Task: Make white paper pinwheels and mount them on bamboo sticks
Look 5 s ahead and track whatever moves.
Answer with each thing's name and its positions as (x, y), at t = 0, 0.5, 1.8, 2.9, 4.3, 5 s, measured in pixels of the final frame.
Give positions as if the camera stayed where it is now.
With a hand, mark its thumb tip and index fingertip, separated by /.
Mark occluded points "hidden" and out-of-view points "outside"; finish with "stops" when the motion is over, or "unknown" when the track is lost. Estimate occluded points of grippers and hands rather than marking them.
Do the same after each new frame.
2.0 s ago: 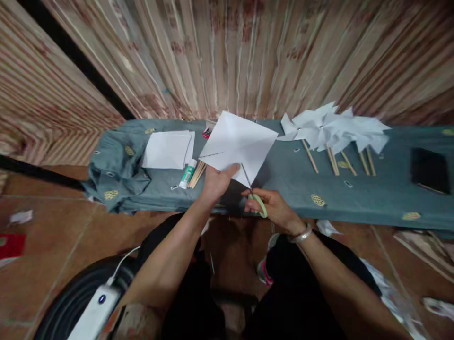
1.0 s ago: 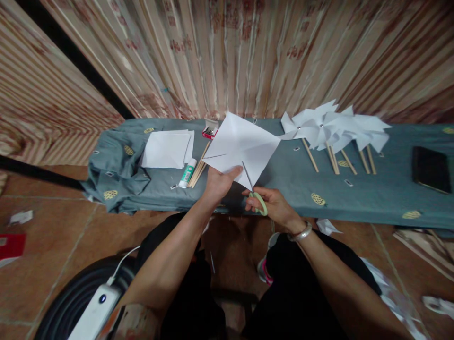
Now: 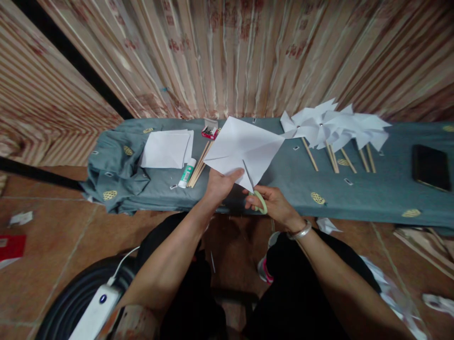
white paper square with diagonal cuts: (243, 152) (243, 152) (239, 155) (263, 181) (237, 125) (236, 129)
green-handled scissors: (254, 191) (254, 191) (253, 195) (300, 168) (261, 186) (255, 185)
left hand: (243, 170)/(236, 160) (243, 170)/(237, 163) (242, 170)/(235, 162) (249, 182)/(245, 186) (243, 145)/(235, 142) (243, 148)/(235, 143)
right hand: (243, 200)/(246, 202) (243, 200)/(247, 203) (244, 202)/(243, 204) (284, 180)/(285, 172) (252, 190)/(243, 186) (247, 189)/(240, 188)

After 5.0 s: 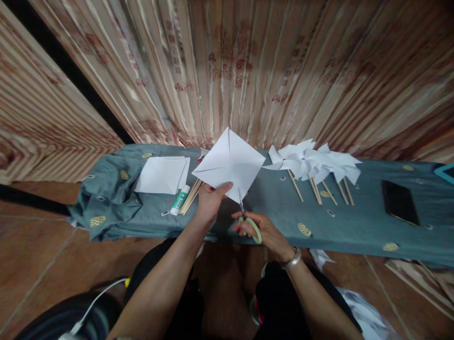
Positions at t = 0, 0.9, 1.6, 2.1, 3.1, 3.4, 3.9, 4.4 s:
white paper square with diagonal cuts: (229, 165) (227, 165) (228, 164) (230, 165) (234, 169) (237, 172) stops
left hand: (234, 183)/(228, 177) (234, 184)/(228, 176) (233, 183)/(228, 178) (234, 184)/(228, 178) (237, 188)/(231, 183) (239, 190)/(234, 187) (241, 192)/(235, 191) (242, 193)/(236, 190)
right hand: (237, 222)/(231, 219) (236, 225)/(232, 219) (236, 225)/(233, 220) (235, 224)/(233, 218) (234, 222)/(233, 215) (234, 221)/(235, 216) (236, 219)/(239, 219) (236, 218)/(240, 217)

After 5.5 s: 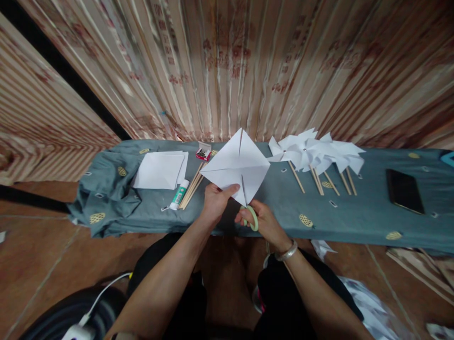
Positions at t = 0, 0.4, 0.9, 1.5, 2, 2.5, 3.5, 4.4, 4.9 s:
white paper square with diagonal cuts: (237, 166) (216, 169) (234, 191) (233, 187) (242, 186) (226, 178) (222, 170) stops
green-handled scissors: (248, 207) (250, 219) (275, 191) (260, 193) (269, 186) (260, 192) (233, 218) stops
left hand: (241, 187)/(235, 183) (224, 179)/(218, 175) (235, 206)/(233, 196) (220, 196)/(223, 188) (222, 186)/(231, 182) (229, 188)/(221, 180) (224, 183)/(215, 172) (221, 181)/(214, 174) (221, 181)/(211, 169)
right hand: (236, 211)/(239, 213) (245, 229)/(239, 224) (263, 195)/(263, 188) (251, 193)/(253, 200) (256, 185)/(262, 190) (248, 193)/(247, 195) (223, 224)/(223, 224) (222, 226)/(223, 223) (221, 227)/(223, 223)

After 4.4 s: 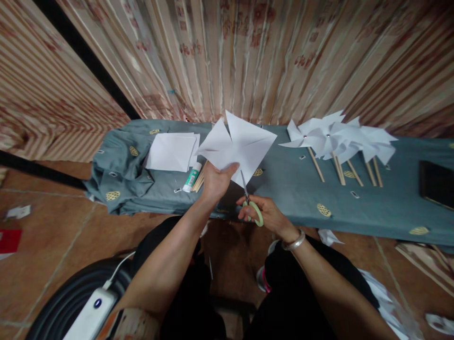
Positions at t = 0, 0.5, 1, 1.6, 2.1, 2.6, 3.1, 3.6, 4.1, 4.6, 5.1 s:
white paper square with diagonal cuts: (237, 149) (237, 149) (236, 148) (241, 151) (241, 152) (243, 154) (244, 156) stops
green-handled scissors: (249, 200) (250, 200) (249, 199) (251, 198) (251, 198) (253, 197) (256, 196) stops
left hand: (238, 163)/(230, 156) (238, 162)/(227, 150) (237, 162)/(229, 153) (239, 168)/(234, 163) (240, 169)/(234, 163) (242, 171)/(237, 167) (244, 174)/(239, 170) stops

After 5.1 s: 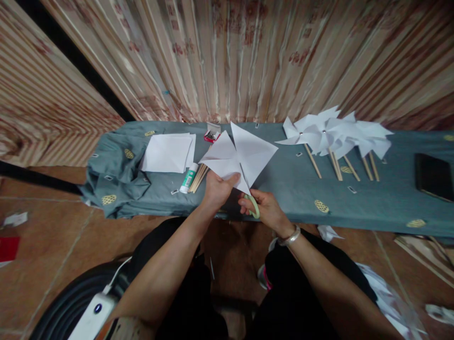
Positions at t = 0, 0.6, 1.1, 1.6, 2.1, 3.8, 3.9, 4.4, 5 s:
white paper square with diagonal cuts: (238, 157) (238, 158) (232, 159) (246, 172) (242, 174) stops
green-handled scissors: (250, 194) (251, 196) (275, 198) (291, 176) (287, 171) (291, 176) stops
green and white glue stick: (189, 178) (189, 178) (189, 178) (189, 178) (189, 178) hidden hidden (229, 152) (259, 155)
white glue stick cap: (194, 167) (194, 167) (194, 167) (194, 167) (194, 167) hidden hidden (211, 159) (195, 156)
left hand: (241, 174)/(235, 171) (241, 174)/(235, 168) (237, 172)/(229, 164) (250, 184)/(244, 176) (224, 182)/(221, 161) (182, 148)/(181, 134) (166, 143)/(168, 133) (213, 163)/(214, 154) (199, 160)/(199, 153)
right hand: (236, 201)/(240, 204) (238, 200)/(241, 205) (266, 204)/(272, 201) (292, 183)/(295, 179) (289, 177)/(289, 177) (187, 175)/(180, 171) (189, 175)/(180, 173) (218, 155)/(222, 153) (249, 156)/(253, 155)

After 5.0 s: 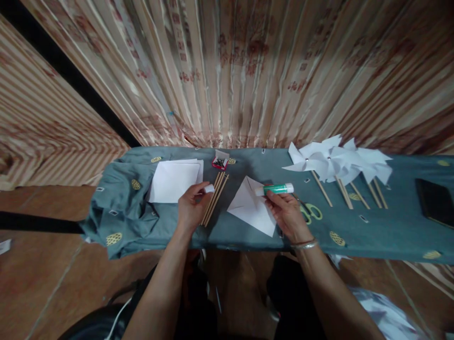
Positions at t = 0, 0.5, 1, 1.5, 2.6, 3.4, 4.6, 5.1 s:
green and white glue stick: (275, 190) (282, 191) (279, 189) (272, 192) (266, 194) (268, 197) stops
left hand: (213, 194)/(211, 184) (208, 195)/(210, 183) (265, 228)/(266, 210) stops
right hand: (267, 193)/(269, 190) (281, 187)/(277, 190) (270, 192)/(272, 194) (263, 195)/(267, 195) (258, 199)/(263, 197) stops

